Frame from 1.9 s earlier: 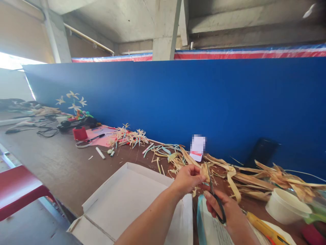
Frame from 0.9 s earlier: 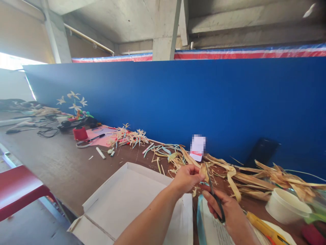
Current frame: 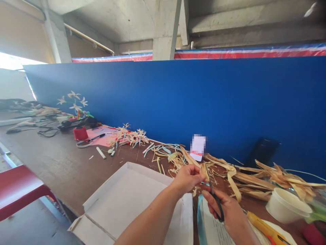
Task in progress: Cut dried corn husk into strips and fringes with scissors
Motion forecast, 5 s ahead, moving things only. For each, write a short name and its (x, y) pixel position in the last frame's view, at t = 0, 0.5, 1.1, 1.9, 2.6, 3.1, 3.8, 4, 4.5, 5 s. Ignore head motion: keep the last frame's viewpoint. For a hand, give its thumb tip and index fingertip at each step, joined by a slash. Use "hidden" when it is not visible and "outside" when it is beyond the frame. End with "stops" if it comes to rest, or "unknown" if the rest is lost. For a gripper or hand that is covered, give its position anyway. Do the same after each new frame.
black-handled scissors: (213, 195) (213, 195) (219, 192) (233, 190) (227, 191) (217, 191) (228, 189) (229, 188) (228, 189) (224, 191)
small dried corn husk piece: (204, 171) (204, 171) (205, 172) (218, 180) (216, 181) (211, 187) (210, 191) (210, 190) (210, 190) (205, 182)
left hand: (209, 176)/(202, 175) (209, 175)/(202, 175) (210, 176)/(202, 175) (201, 193)/(201, 192) (194, 197)/(193, 196) (188, 182)/(190, 183) (205, 189)/(202, 189) (206, 184)/(204, 187) (211, 186)/(205, 186) (207, 176)/(203, 179)
right hand: (203, 191)/(199, 186) (202, 192)/(199, 188) (208, 189)/(206, 186) (218, 186)/(222, 178) (215, 188)/(218, 180) (211, 191)/(211, 183) (214, 186)/(215, 176) (215, 185)/(216, 176) (213, 187)/(217, 176) (212, 185)/(210, 180)

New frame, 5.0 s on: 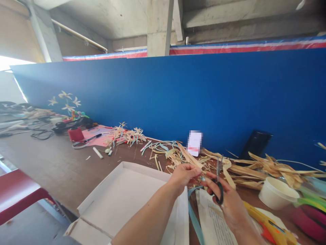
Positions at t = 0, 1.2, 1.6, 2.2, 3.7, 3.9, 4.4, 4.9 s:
black-handled scissors: (219, 182) (205, 191) (205, 191) (206, 189) (209, 187) stops
small dried corn husk piece: (201, 175) (191, 167) (191, 168) (192, 167) (199, 170) stops
left hand: (203, 170)/(199, 173) (193, 164)/(188, 167) (194, 164)/(189, 167) (193, 164)/(189, 167) (202, 168)/(198, 171) stops
right hand: (208, 178)/(206, 173) (198, 191)/(192, 188) (199, 191)/(193, 188) (198, 188)/(194, 184) (200, 184)/(195, 181) (199, 185)/(197, 194) (198, 185)/(194, 181) (199, 184)/(195, 179)

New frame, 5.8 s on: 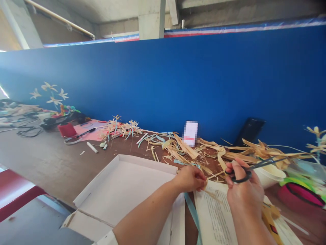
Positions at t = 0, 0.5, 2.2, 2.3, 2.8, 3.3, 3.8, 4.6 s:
black-handled scissors: (248, 170) (252, 171) (215, 168) (210, 169) (201, 173) stops
small dried corn husk piece: (205, 182) (199, 168) (196, 159) (195, 156) (191, 151) stops
left hand: (207, 184)/(207, 183) (198, 167)/(197, 167) (200, 155)/(194, 158) (198, 154)/(193, 156) (194, 152)/(192, 153) stops
right hand: (232, 161)/(236, 156) (235, 161)/(238, 158) (204, 165)/(205, 159) (201, 166)/(199, 162) (193, 172)/(190, 167) stops

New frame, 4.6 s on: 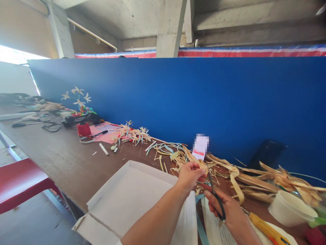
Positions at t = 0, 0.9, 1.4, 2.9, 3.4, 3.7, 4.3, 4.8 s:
left hand: (206, 169)/(203, 168) (207, 173)/(206, 170) (208, 171)/(207, 170) (207, 170)/(203, 174) (208, 172)/(204, 175) (207, 171)/(202, 172) stops

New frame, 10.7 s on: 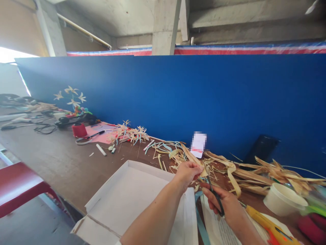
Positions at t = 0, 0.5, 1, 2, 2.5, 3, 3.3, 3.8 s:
right hand: (203, 187)/(199, 185) (203, 187)/(200, 186) (202, 188)/(199, 185) (204, 186)/(200, 184) (204, 186)/(199, 184) (204, 186)/(199, 183) (204, 187)/(199, 184) (205, 187)/(208, 200)

